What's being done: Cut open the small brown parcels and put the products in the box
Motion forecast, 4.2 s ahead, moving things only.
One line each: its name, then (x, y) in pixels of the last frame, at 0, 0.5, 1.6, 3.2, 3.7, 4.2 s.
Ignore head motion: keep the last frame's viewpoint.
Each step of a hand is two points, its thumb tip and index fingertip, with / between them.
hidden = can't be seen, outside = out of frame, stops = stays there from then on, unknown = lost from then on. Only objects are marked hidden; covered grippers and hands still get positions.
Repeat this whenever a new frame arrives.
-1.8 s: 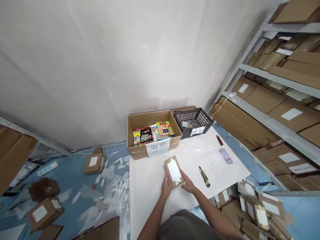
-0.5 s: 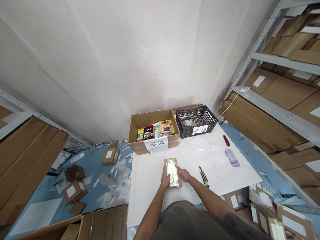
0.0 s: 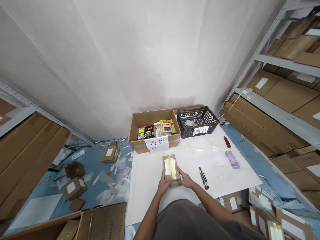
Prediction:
black and yellow utility knife: (203, 178) (203, 178) (203, 178) (174, 161) (175, 163) (176, 167)
left hand: (172, 178)/(164, 168) (173, 174)/(166, 164) (171, 178)/(168, 160) (176, 181)/(172, 160) stops
right hand: (178, 181)/(176, 166) (178, 170)/(179, 159) (195, 175)/(194, 166) (174, 172)/(174, 158) (175, 170)/(174, 158) (176, 174)/(176, 162)

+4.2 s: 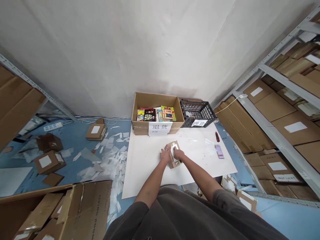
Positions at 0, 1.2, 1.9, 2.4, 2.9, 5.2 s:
black and yellow utility knife: (175, 151) (189, 161) (185, 161) (185, 159) (182, 160) hidden
left hand: (174, 163)/(172, 146) (179, 165)/(184, 156) (175, 167)/(177, 159) (175, 168)/(176, 160) (174, 168)/(175, 161) (177, 155)/(171, 150)
right hand: (174, 157)/(175, 147) (185, 158)/(192, 153) (185, 160)/(185, 162) stops

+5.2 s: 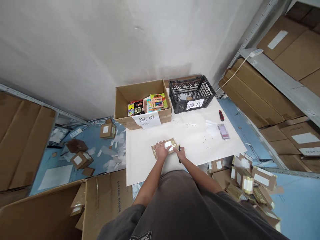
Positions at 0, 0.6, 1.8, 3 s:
black and yellow utility knife: hidden (183, 145) (176, 151) (177, 155)
left hand: (169, 145)/(163, 141) (167, 157)/(174, 149) (165, 156)/(167, 146) (164, 148)/(163, 142)

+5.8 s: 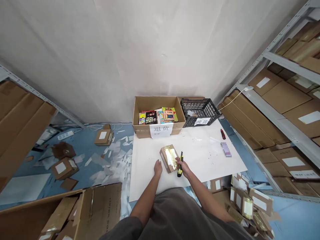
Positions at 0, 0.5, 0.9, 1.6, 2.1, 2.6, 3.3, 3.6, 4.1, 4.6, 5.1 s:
black and yellow utility knife: (181, 165) (178, 158) (171, 153) (172, 156) (182, 175) (188, 165) (184, 156) (186, 156) (187, 163) (196, 168) (188, 164)
left hand: (163, 160)/(160, 158) (169, 168)/(165, 151) (169, 168)/(165, 151) (169, 168)/(164, 151) (169, 166)/(163, 152) (176, 170)/(176, 158) (176, 168)/(177, 161) (176, 169)/(177, 162) (176, 169)/(176, 158) (177, 165)/(173, 153) (176, 163)/(171, 154)
right hand: (177, 162)/(176, 158) (175, 158)/(176, 152) (170, 154)/(170, 151) (170, 161)/(170, 157) (181, 178)/(181, 176) (181, 160)/(186, 159) (178, 158)/(182, 151) (182, 155)/(183, 153) (185, 162)/(188, 167) (192, 164)/(194, 170) (188, 163)/(187, 166)

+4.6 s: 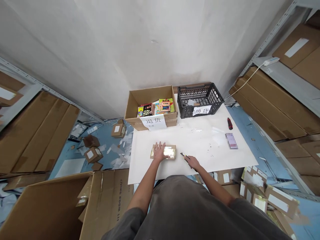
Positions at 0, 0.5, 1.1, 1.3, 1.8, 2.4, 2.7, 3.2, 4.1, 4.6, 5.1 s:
small brown taped parcel: (163, 152) (163, 151) (164, 151) (163, 151) (163, 152) (165, 151) (171, 149) (169, 150) (166, 153) stops
black and yellow utility knife: (187, 160) (180, 155) (180, 156) (180, 157) (188, 152) (178, 156) (178, 138) (182, 156) (181, 154) (182, 159) (181, 161)
left hand: (169, 156)/(166, 144) (169, 154)/(165, 145) (168, 151)/(166, 144) (168, 151)/(166, 143) (167, 151)/(166, 144) (167, 150)/(164, 144) (170, 159)/(167, 151) (165, 160)/(172, 153) (171, 163)/(171, 154) (171, 164)/(170, 151) (170, 164)/(169, 150)
right hand: (184, 155)/(186, 162) (179, 154)/(179, 157) (179, 157)/(179, 152) (177, 158)/(178, 152) (188, 154)/(190, 150) (173, 154)/(178, 152) (173, 140)/(178, 138) (176, 156)/(180, 154) (178, 157)/(181, 156) (178, 159)/(183, 163) (179, 161)/(183, 166)

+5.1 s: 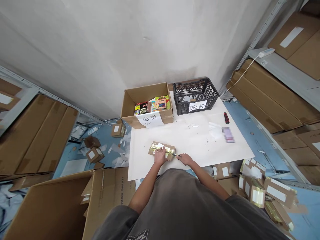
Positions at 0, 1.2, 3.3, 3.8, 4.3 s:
small brown taped parcel: (162, 151) (163, 148) (156, 148) (150, 150) (151, 150)
black and yellow utility knife: (178, 157) (180, 155) (190, 150) stops
left hand: (167, 160)/(166, 147) (168, 146)/(165, 142) (151, 148)/(150, 147) (144, 152)/(144, 145) (150, 162)/(150, 151)
right hand: (176, 157)/(180, 162) (178, 156)/(178, 154) (158, 144)/(162, 140) (153, 150)/(155, 141) (159, 148)/(162, 149)

